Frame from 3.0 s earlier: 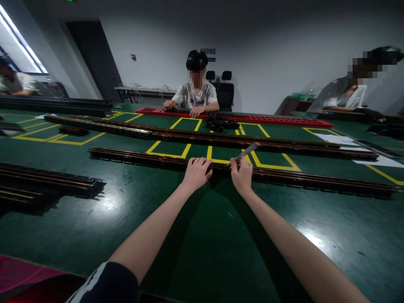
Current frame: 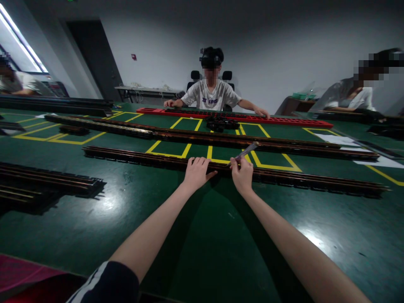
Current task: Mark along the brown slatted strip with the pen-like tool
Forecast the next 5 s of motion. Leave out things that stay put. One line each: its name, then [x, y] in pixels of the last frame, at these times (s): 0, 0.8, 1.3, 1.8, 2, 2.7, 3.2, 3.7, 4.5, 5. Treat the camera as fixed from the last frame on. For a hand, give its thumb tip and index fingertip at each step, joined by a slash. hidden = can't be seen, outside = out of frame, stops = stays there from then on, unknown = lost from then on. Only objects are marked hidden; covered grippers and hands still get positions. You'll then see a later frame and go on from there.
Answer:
brown slatted strip: [217, 168] [214, 169] [212, 168] [212, 168] [212, 168] [211, 168] [211, 168] [206, 167] stops
left hand: [218, 171]/[210, 162] [213, 169]/[210, 161] [211, 168]/[211, 161] [212, 168]/[211, 161] [212, 168]/[210, 161] [211, 167]/[210, 161] [211, 167]/[212, 161] [206, 167]/[211, 161] stops

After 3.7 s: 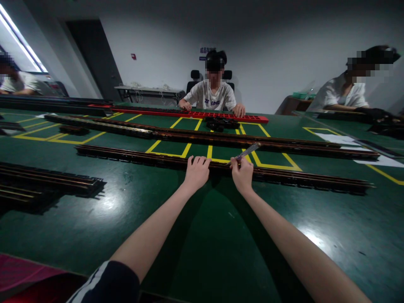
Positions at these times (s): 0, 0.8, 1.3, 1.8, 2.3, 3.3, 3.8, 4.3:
brown slatted strip: [206, 167] [206, 167] [205, 167] [205, 166] [204, 166] [200, 166] [199, 166] [194, 166]
gray pen-like tool: [245, 153] [247, 152] [247, 152] [249, 155] [251, 155] stops
left hand: [207, 167]/[211, 161] [205, 167]/[211, 161] [205, 167]/[210, 161] [205, 167]/[210, 161] [204, 166]/[210, 160] [217, 167]/[216, 162] [216, 167]/[219, 162] [213, 167]/[217, 162]

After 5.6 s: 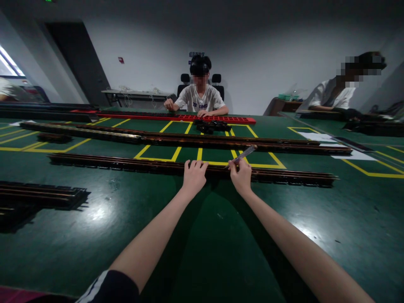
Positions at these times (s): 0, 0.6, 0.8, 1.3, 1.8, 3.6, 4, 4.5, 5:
brown slatted strip: [181, 168] [179, 169] [179, 169] [179, 170] [179, 170] [171, 168] [169, 168] [169, 168] [166, 168]
left hand: [201, 170]/[208, 164] [204, 170]/[208, 164] [209, 171]/[210, 164] [214, 173]/[208, 165] [213, 172]/[208, 165] [204, 169]/[208, 165] [203, 169]/[206, 164] [202, 169]/[207, 164] [199, 170]/[206, 164]

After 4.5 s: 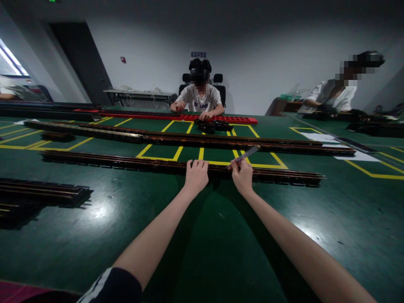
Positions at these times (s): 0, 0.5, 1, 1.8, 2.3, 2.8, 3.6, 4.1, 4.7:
brown slatted strip: [171, 167] [168, 167] [168, 166] [167, 166] [165, 167] [160, 165] stops
left hand: [204, 168]/[209, 164] [201, 169]/[208, 163] [213, 172]/[211, 163] [212, 171]/[210, 165] [210, 170]/[211, 164] [206, 169]/[211, 163] stops

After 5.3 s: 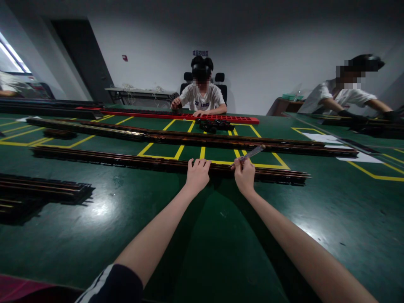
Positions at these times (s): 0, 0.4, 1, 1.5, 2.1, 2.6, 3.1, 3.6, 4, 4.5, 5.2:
brown slatted strip: [159, 163] [159, 163] [158, 163] [158, 163] [157, 163] [157, 163] [155, 163] [152, 164] stops
left hand: [205, 169]/[211, 163] [204, 170]/[211, 163] [205, 168]/[210, 162] [216, 171]/[213, 162] [216, 171]/[211, 163] [215, 170]/[211, 163] [212, 169]/[211, 163] [209, 169]/[211, 163] stops

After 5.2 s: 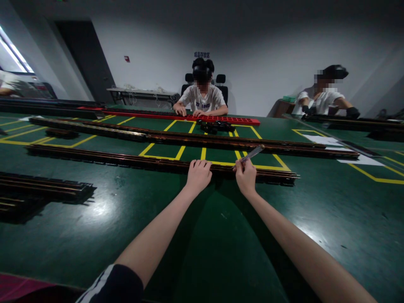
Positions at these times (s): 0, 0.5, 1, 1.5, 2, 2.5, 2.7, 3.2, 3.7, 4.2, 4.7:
brown slatted strip: [152, 162] [152, 162] [152, 162] [150, 161] [146, 161] [146, 161] [147, 161] [146, 161] [141, 161] stops

